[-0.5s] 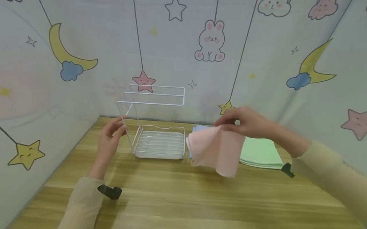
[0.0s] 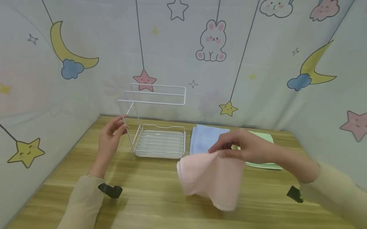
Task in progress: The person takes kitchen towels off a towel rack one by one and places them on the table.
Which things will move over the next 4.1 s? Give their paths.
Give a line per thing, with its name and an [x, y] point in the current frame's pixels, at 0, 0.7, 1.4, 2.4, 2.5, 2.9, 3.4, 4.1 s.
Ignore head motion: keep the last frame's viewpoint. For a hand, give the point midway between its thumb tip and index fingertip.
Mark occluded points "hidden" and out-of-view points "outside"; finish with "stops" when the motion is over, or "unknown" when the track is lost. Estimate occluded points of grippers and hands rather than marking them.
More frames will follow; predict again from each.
pink kitchen towel: [212, 178] [213, 183] [213, 186] stops
right hand: [211, 154] [212, 154] [212, 160] [210, 160] [209, 160] [208, 162] [208, 161] [207, 158]

